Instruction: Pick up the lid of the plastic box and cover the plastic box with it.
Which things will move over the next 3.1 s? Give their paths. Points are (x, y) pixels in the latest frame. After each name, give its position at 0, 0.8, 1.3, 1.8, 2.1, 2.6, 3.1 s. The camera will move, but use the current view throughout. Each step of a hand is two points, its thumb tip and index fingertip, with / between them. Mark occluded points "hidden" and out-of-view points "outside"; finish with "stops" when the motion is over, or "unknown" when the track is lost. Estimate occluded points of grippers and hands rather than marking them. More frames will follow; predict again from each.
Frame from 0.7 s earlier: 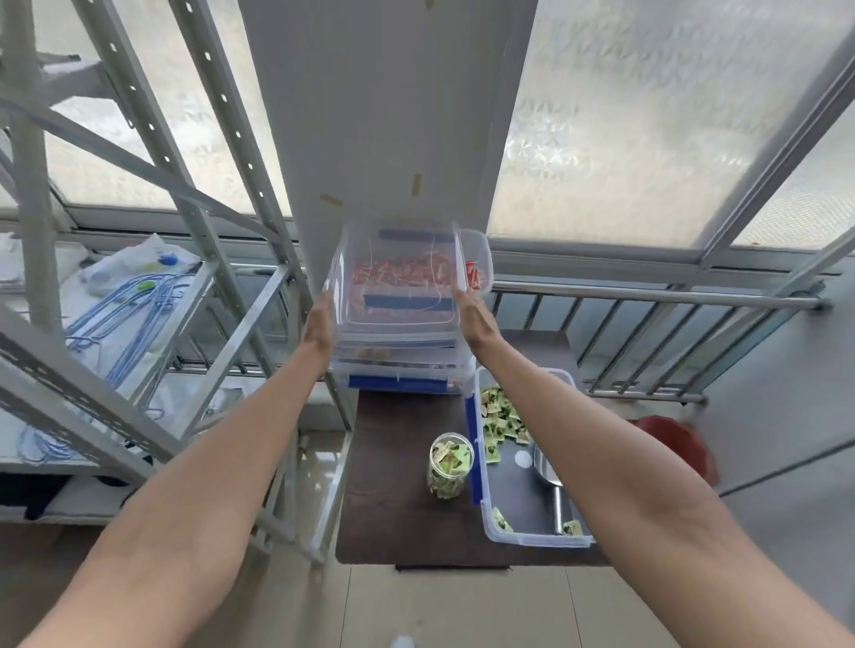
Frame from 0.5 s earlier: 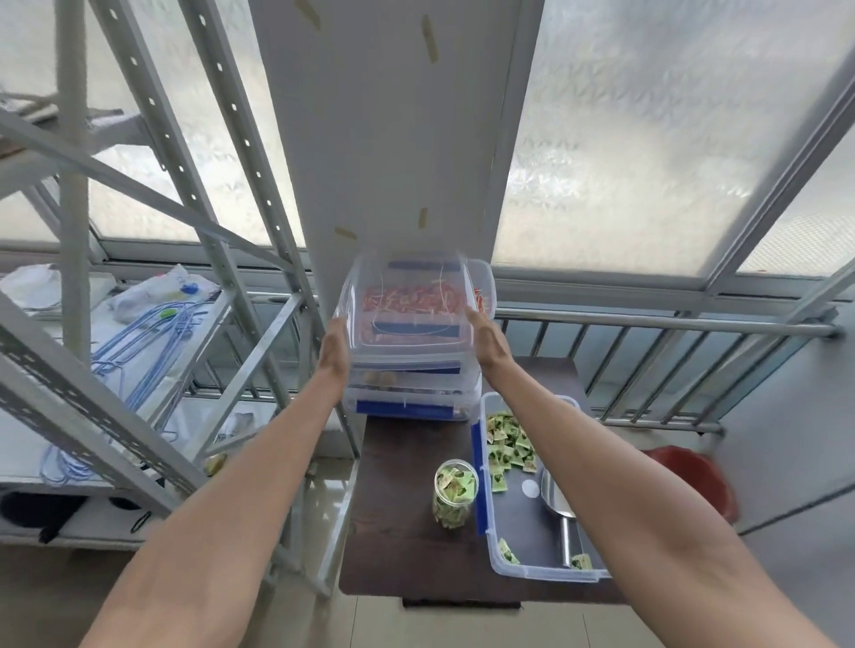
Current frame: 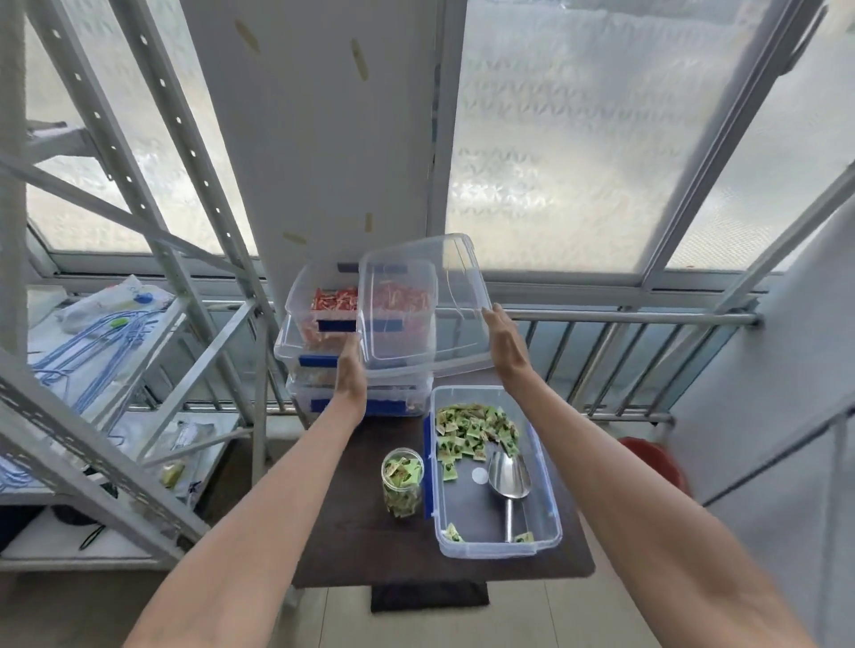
clear plastic box lid: (422, 305) (502, 399) (495, 440) (495, 457) stops
left hand: (362, 333)/(375, 329) (442, 432)/(433, 418) (451, 473)/(434, 459) (460, 491)/(435, 480) (457, 495)/(433, 486) (470, 503)/(453, 484) (475, 483)/(455, 483)
right hand: (483, 305)/(491, 303) (569, 435)/(574, 418) (560, 477)/(561, 461) (546, 491)/(558, 478) (539, 492)/(556, 482) (513, 491)/(535, 470) (510, 490)/(531, 476)

